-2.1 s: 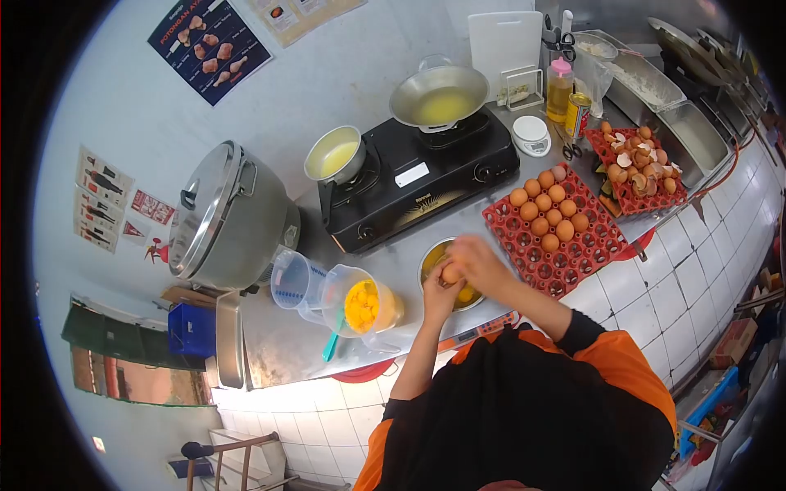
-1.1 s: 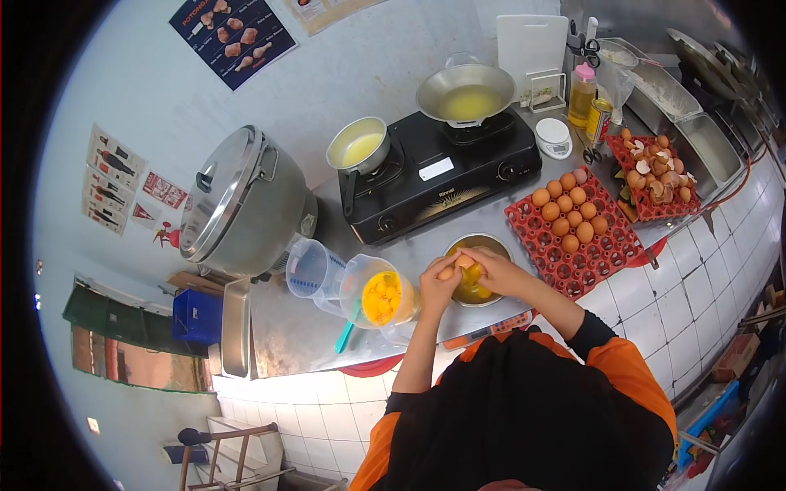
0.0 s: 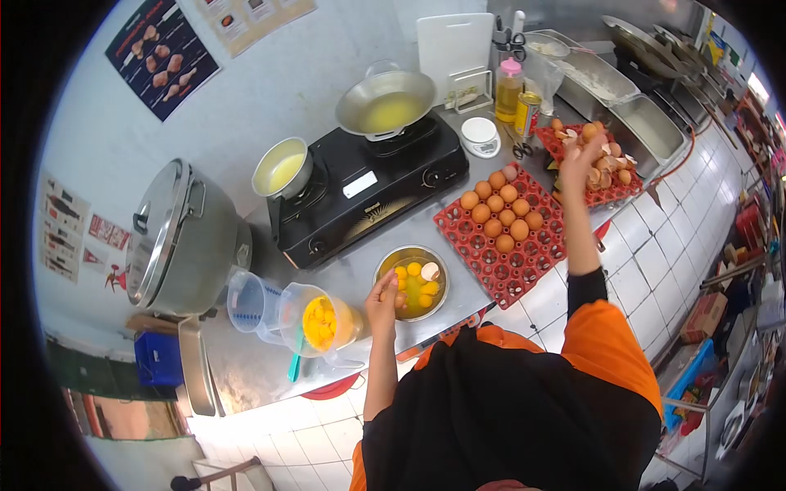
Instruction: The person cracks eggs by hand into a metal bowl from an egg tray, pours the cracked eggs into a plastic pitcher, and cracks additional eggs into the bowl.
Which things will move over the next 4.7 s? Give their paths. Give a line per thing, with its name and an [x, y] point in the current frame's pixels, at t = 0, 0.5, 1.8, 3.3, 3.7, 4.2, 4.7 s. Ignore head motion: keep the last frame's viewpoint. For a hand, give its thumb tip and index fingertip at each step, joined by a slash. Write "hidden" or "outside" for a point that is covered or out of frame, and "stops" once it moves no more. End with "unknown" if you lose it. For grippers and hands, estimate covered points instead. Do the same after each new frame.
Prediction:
eggshell half: [430, 271] hidden [390, 288] hidden hidden hidden hidden
pale brown egg: [510, 173] [510, 173] [509, 171] [402, 282] [401, 272] [415, 281] [579, 147]
left hand: [394, 280]/[392, 271] [398, 284]/[397, 276] [405, 293]/[389, 273] [405, 288]/[391, 256] [398, 288]/[392, 249] [414, 284]/[393, 238] [371, 280]/[368, 253]
right hand: [571, 138]/[581, 124] [429, 269]/[430, 265] [507, 170]/[501, 168] [409, 290]/[399, 270] [412, 278]/[397, 261] [411, 287]/[407, 263] [588, 140]/[581, 142]

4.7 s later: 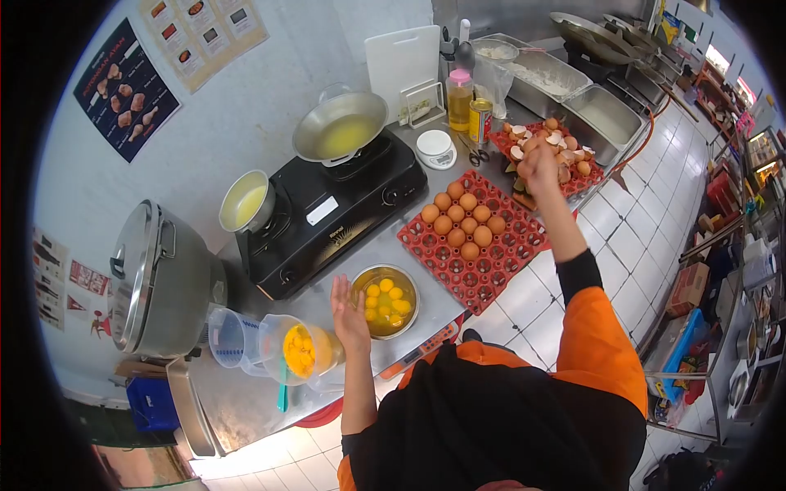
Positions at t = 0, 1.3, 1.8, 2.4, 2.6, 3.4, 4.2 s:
brown egg: [456, 189] [432, 195] [370, 300] [365, 298] [366, 298] [364, 293] [421, 250]
left hand: [340, 303]/[336, 277] [375, 310]/[362, 291] [385, 303]/[367, 285] [381, 305]/[359, 283] [375, 305]/[354, 285] [368, 305]/[356, 284] [386, 303]/[357, 270]
right hand: [541, 139]/[534, 141] [435, 195]/[443, 201] [370, 272]/[368, 254] [370, 299]/[358, 280] [372, 301]/[361, 286] [381, 296]/[361, 279] [433, 258]/[423, 260]

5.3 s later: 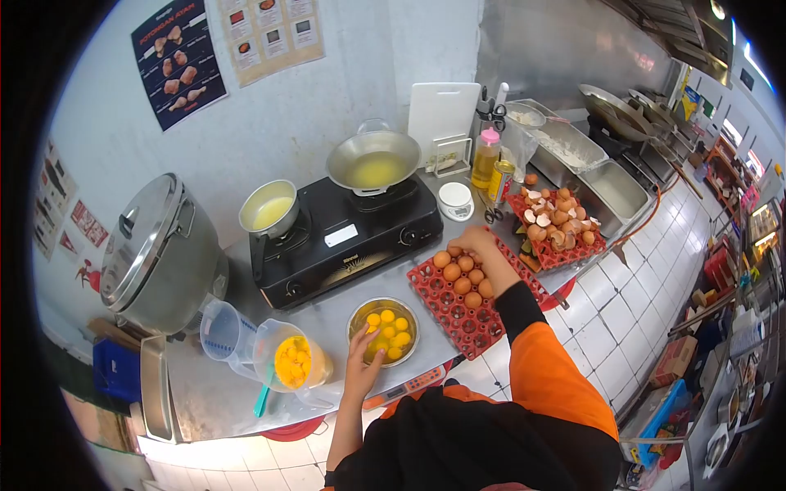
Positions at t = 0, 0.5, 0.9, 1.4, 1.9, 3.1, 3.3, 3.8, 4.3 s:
brown egg: [456, 248] [389, 333] [382, 332] [379, 324] [377, 323] [428, 282] [525, 218] hidden hidden
left hand: [382, 352]/[378, 331] [401, 340]/[386, 313] [397, 334]/[383, 311] [384, 333]/[372, 317] [378, 332]/[371, 319] [385, 346]/[378, 325] [387, 344]/[385, 325] [389, 343]/[388, 326] [392, 346]/[392, 328]
right hand: [451, 246]/[466, 248] [389, 316]/[396, 323] [383, 322]/[381, 310] [383, 329]/[375, 313] [387, 330]/[375, 312] [436, 294]/[434, 272] [528, 227]/[535, 210] [493, 243]/[495, 234] [443, 263]/[454, 256]

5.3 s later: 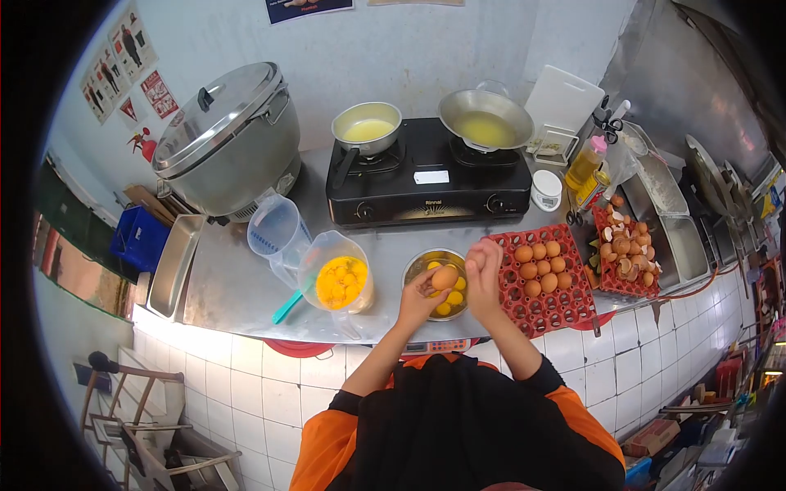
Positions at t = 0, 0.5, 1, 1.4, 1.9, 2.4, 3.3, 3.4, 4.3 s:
brown egg: [443, 277] [440, 276] [437, 275] [441, 260] [603, 233] hidden hidden hidden hidden
left hand: [448, 290]/[440, 266] [444, 290]/[438, 263] [436, 285]/[434, 265] [436, 274]/[441, 248] [436, 277]/[426, 249] [435, 273]/[437, 252] [446, 285]/[450, 268] [448, 285]/[451, 266] [458, 300]/[459, 271]
right hand: [471, 260]/[478, 244] [449, 272]/[446, 255] [448, 283]/[439, 263] [450, 276]/[447, 250] [608, 233]/[609, 234] [650, 217]/[657, 218] [565, 288]/[574, 281] [567, 286]/[576, 282] [560, 271]/[559, 266]

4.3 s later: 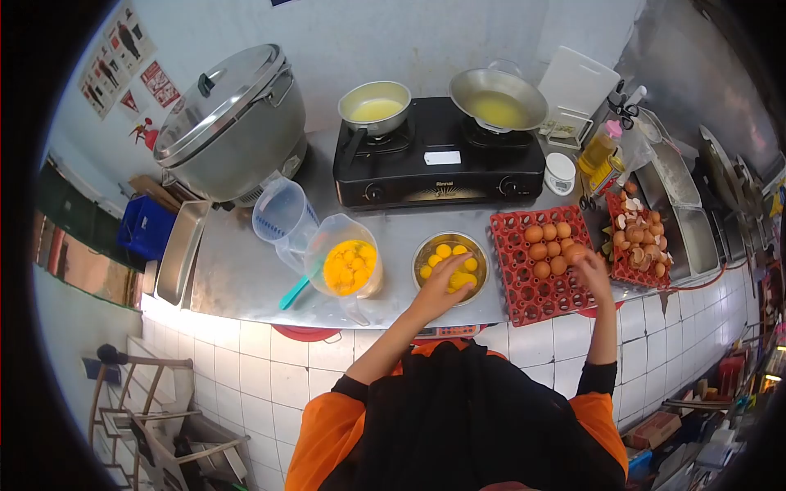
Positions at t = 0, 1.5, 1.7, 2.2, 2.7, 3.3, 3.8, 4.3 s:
brown egg: [576, 254] [453, 260] [451, 254] [488, 255] [666, 245] hidden hidden hidden
brown egg: [558, 265] [558, 265] [558, 265] [558, 265] [558, 265] [558, 265] [562, 260] [466, 269]
left hand: [470, 286]/[471, 256] [452, 270]/[450, 249] [445, 270]/[450, 247] [471, 275]/[468, 249] [451, 266]/[451, 246] [443, 267]/[445, 249] [460, 277]/[459, 253] [472, 285]/[469, 254]
right hand: [574, 258]/[572, 253] [458, 267]/[454, 245] [465, 264]/[458, 240] [479, 264]/[494, 241] [679, 241]/[671, 244] [625, 252]/[624, 254] [559, 260]/[561, 265] [489, 260]/[495, 240]

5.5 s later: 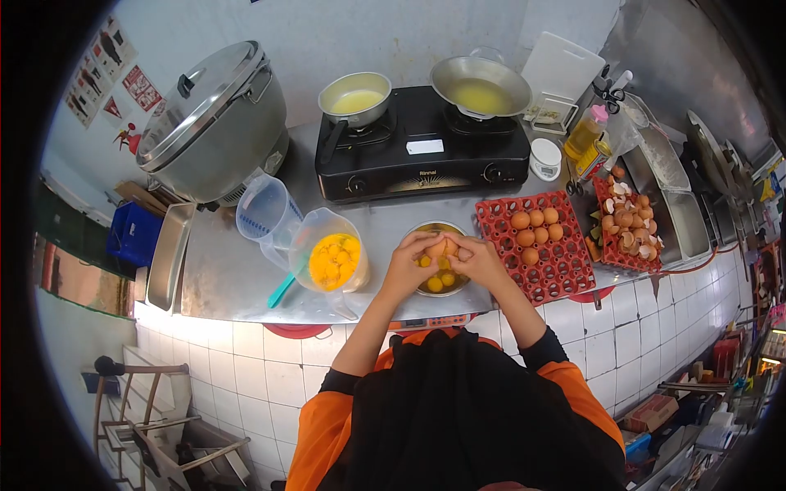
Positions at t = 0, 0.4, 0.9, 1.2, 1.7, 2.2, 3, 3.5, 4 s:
brown egg: [442, 248] [445, 234] [599, 226] [653, 241] hidden hidden hidden hidden hidden
brown egg: [531, 257] [531, 257] [531, 257] [531, 257] [531, 257] [533, 250] [436, 260] [438, 252] [436, 249]
left hand: [437, 262]/[443, 236] [427, 254]/[442, 224] [429, 262]/[424, 229] [433, 263]/[433, 233] [426, 265]/[427, 240] [450, 268]/[454, 241] [441, 275]/[436, 246] [437, 267]/[432, 241] [435, 261]/[430, 242]
right hand: [451, 258]/[446, 232] [462, 248]/[450, 228] [601, 241]/[602, 235] [662, 239]/[651, 240] [619, 234]/[621, 234] [524, 253]/[539, 256] [440, 257]/[446, 234] [441, 262]/[435, 239] [441, 261]/[437, 237]

